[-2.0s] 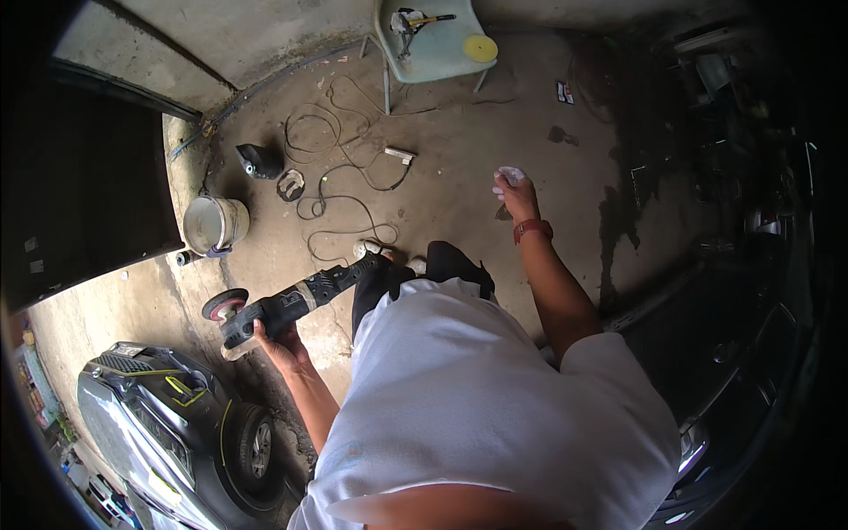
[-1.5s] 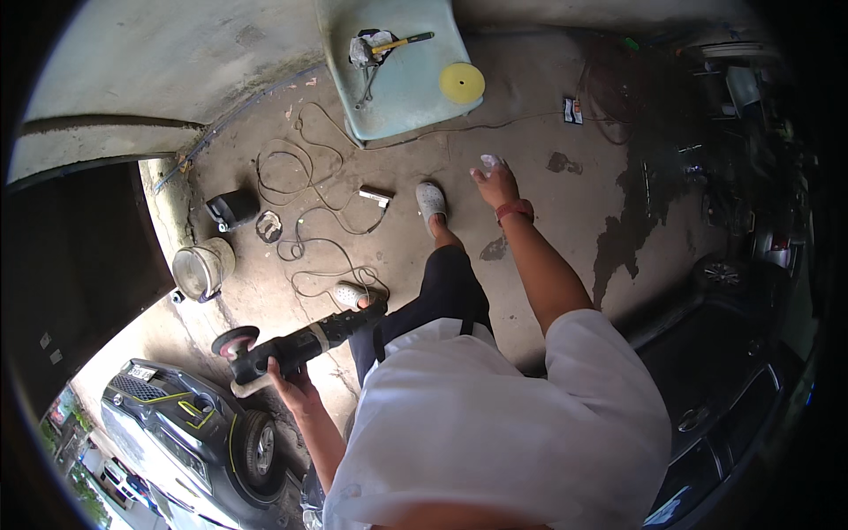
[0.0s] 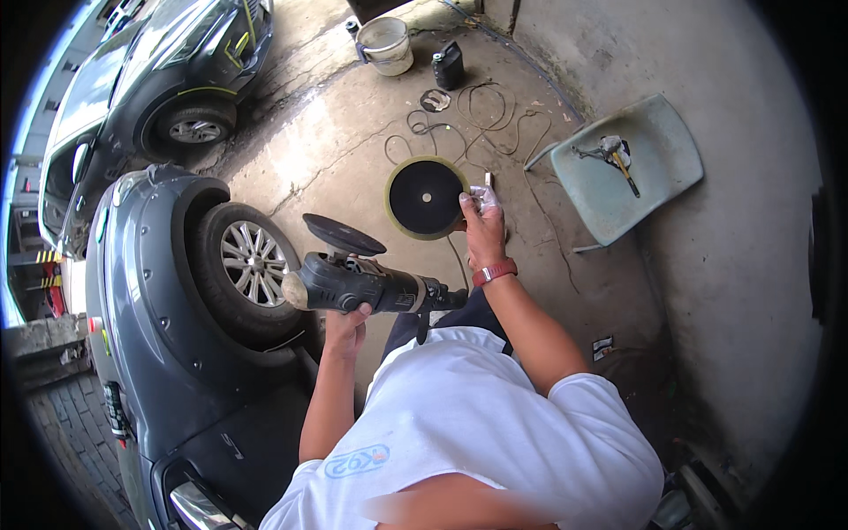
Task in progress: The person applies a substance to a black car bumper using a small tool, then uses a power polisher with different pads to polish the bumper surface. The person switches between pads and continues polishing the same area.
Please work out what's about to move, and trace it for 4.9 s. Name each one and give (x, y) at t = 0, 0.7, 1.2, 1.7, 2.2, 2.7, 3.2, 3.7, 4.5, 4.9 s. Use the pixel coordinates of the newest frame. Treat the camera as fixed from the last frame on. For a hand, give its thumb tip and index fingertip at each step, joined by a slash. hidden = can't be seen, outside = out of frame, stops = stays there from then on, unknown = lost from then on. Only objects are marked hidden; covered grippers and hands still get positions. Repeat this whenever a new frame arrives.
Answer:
black power polisher: (368, 288) (383, 254) (449, 160) (387, 137) (282, 127) (243, 130) (236, 87) (239, 52) (227, 61) (230, 49)
yellow foam polishing pad: (427, 197) (341, 246) (363, 164) (339, 132) (266, 124) (237, 126) (224, 91) (220, 55) (202, 61) (210, 46)
left hand: (369, 304)/(356, 262) (385, 273)/(365, 255) (364, 183)/(350, 171) (328, 161)/(338, 151) (253, 153)/(268, 143) (225, 155)/(238, 146) (202, 117)/(221, 105) (201, 69)/(225, 59) (219, 54)/(231, 61) (179, 69)/(187, 74)
right hand: (461, 193)/(462, 192) (391, 294)/(393, 239) (465, 208)/(451, 163) (406, 175)/(395, 138) (284, 158)/(292, 126) (245, 150)/(252, 120) (237, 92)/(248, 76) (245, 51)/(249, 46) (262, 51)/(262, 36) (247, 46)/(249, 39)

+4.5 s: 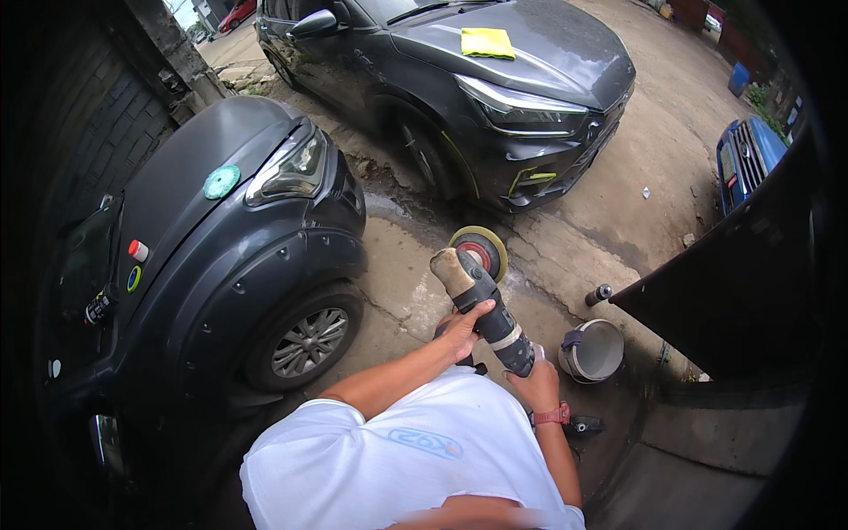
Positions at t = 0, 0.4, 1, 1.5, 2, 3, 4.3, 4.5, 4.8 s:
black power polisher: (485, 307) (517, 243) (502, 192) (483, 180) (523, 195) (496, 183) (498, 179) (502, 180) (463, 140)
yellow foam polishing pad: (478, 250) (515, 189) (494, 165) (470, 156) (509, 170) (483, 160) (483, 157) (486, 159) (459, 115)
left hand: (490, 301)/(491, 299) (457, 202)/(460, 201) (479, 146)/(479, 154) (450, 140)/(454, 147) (495, 150)/(497, 158) (457, 147)/(463, 156) (460, 143)/(465, 151) (466, 141)/(469, 150) (433, 105)/(432, 109)
right hand: (504, 374)/(533, 341) (522, 294)/(536, 281) (519, 240)/(530, 232) (510, 222)/(518, 216) (547, 235)/(556, 228) (529, 224)/(537, 205) (530, 216)/(540, 201) (531, 220)/(542, 207) (485, 181)/(493, 170)

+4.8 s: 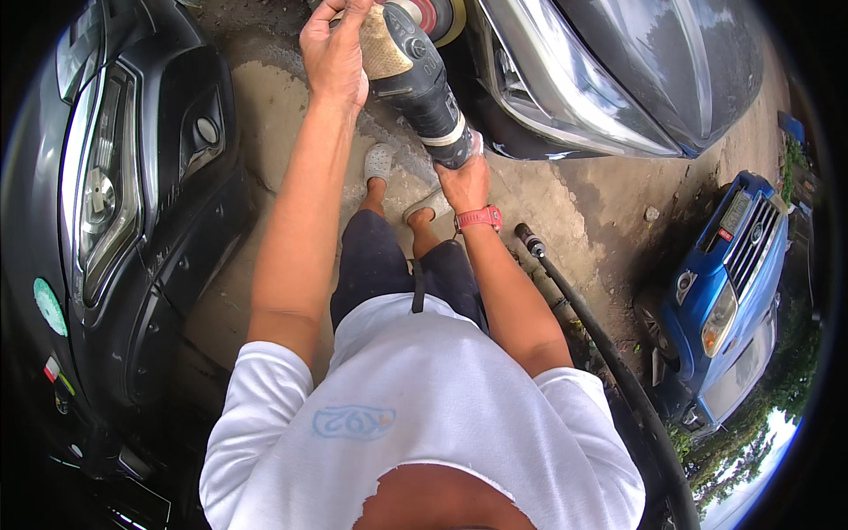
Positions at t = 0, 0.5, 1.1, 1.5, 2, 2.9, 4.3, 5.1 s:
black power polisher: (419, 86) (446, 172) (450, 167) (460, 183) (533, 205) (483, 210) (531, 205) (625, 196)
yellow foam polishing pad: (435, 13) (443, 110) (449, 104) (456, 115) (528, 149) (479, 153) (535, 148) (644, 149)
left hand: outside/(356, 1) (401, 96)/(402, 110) (413, 98)/(413, 113) (456, 125)/(447, 126) (562, 185)/(541, 163) (506, 164)/(478, 146) (589, 203)/(577, 175) (668, 222)/(675, 192)
right hand: (436, 158)/(459, 134) (470, 232)/(495, 210) (470, 229)/(494, 207) (465, 237)/(481, 218) (528, 241)/(536, 223) (482, 256)/(488, 238) (499, 229)/(502, 213) (580, 216)/(584, 199)

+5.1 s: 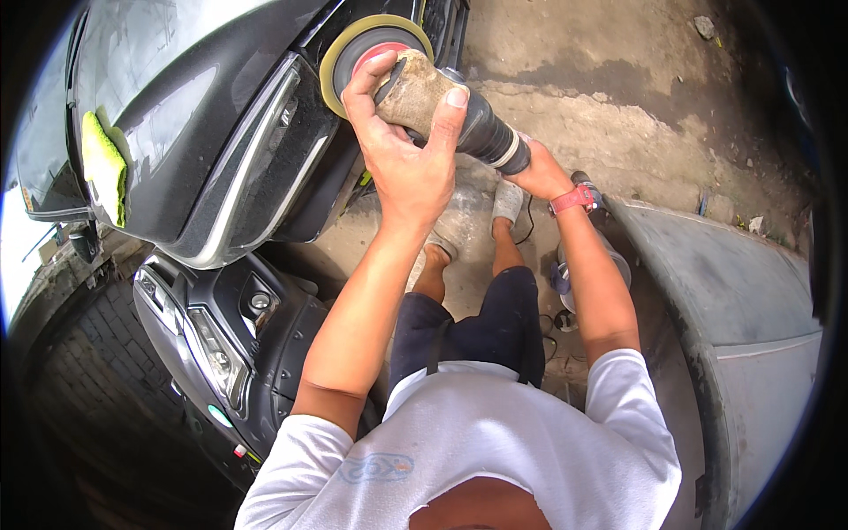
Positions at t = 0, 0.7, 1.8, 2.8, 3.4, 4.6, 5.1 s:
black power polisher: (457, 117) (470, 130) (483, 13) (416, 190) (433, 176) (429, 136) (427, 133)
yellow foam polishing pad: (371, 62) (386, 72) outside (362, 141) (383, 123) (380, 60) (377, 63)
left hand: (466, 99)/(394, 58) (485, 73)/(476, 24) (525, 42)/(493, 39) (452, 222)/(430, 204) (461, 210)/(440, 195) (483, 162)/(465, 129) (484, 158)/(464, 124)
right hand: (499, 171)/(496, 141) (465, 218)/(466, 197) (468, 125)/(463, 117) (414, 273)/(417, 270) (414, 269)/(414, 256) (470, 186)/(478, 169) (478, 180)/(485, 164)

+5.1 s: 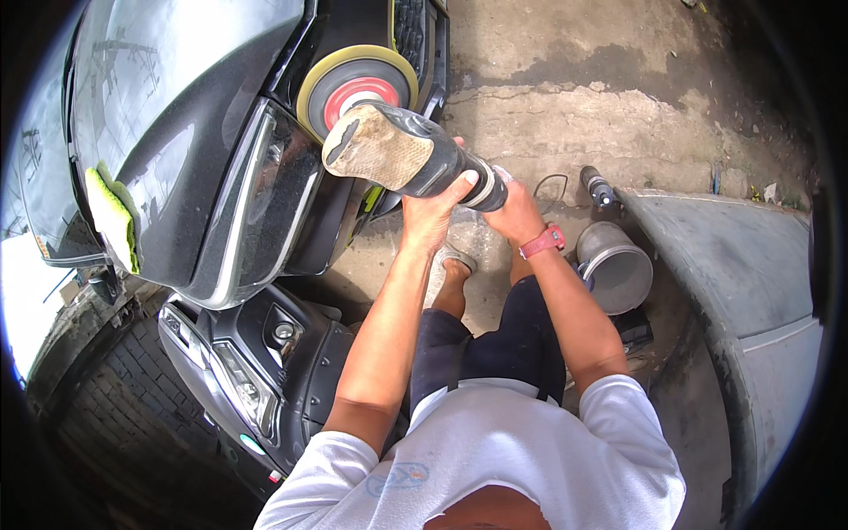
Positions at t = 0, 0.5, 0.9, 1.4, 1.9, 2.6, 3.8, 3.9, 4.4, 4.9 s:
black power polisher: (416, 156) (433, 151) (458, 66) (438, 168) (375, 271) (445, 127) (421, 154) (403, 172) (373, 235) (378, 222)
yellow foam polishing pad: (355, 93) (356, 112) (372, 30) (367, 135) (318, 246) (376, 113) (363, 147) (343, 172) (321, 235) (317, 229)
left hand: (473, 175)/(451, 142) (479, 172)/(449, 154) (498, 94)/(447, 82) (471, 201)/(429, 173) (405, 289)/(393, 273) (472, 160)/(427, 129) (452, 182)/(410, 166) (441, 201)/(398, 190) (403, 243)/(386, 227) (410, 243)/(391, 226)
right hand: (476, 196)/(482, 178) (465, 227)/(466, 209) (469, 192)/(462, 179) (458, 257)/(460, 247) (427, 313)/(434, 300) (445, 197)/(443, 187) (427, 207)/(427, 198) (423, 216)/(422, 204) (421, 219)/(417, 208) (428, 210)/(421, 199)

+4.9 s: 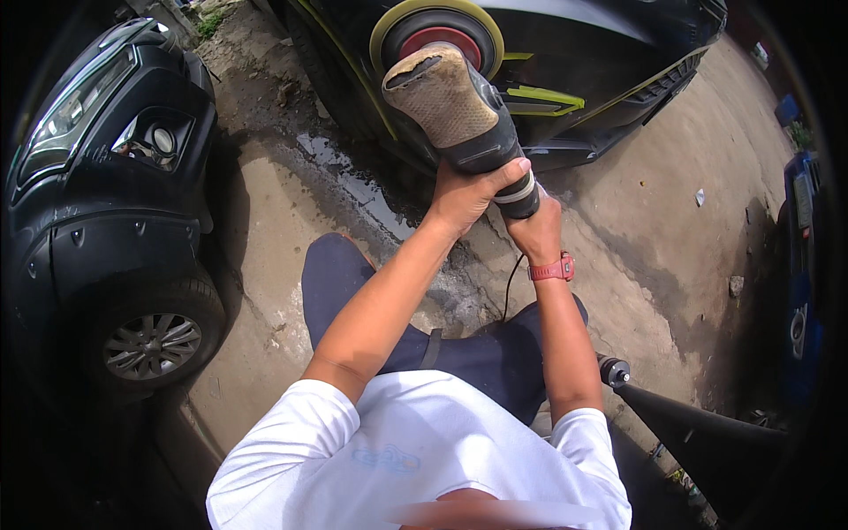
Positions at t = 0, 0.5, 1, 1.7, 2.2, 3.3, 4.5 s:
black power polisher: (474, 132) (475, 167) (476, 199) (492, 198) (426, 173) (349, 111) (321, 82)
yellow foam polishing pad: (436, 42) (431, 99) (443, 149) (457, 143) (409, 107) (347, 55) (352, 14)
left hand: (522, 169)/(507, 139) (514, 188)/(506, 167) (504, 212)/(505, 199) (516, 213)/(519, 200) (438, 189)/(462, 177) (341, 110)/(383, 108) (309, 46)/(352, 57)
right hand: (507, 203)/(515, 186) (529, 225)/(535, 198) (541, 250)/(550, 224) (550, 252)/(564, 227) (485, 253)/(503, 225) (382, 213)/(415, 173) (311, 194)/(354, 155)

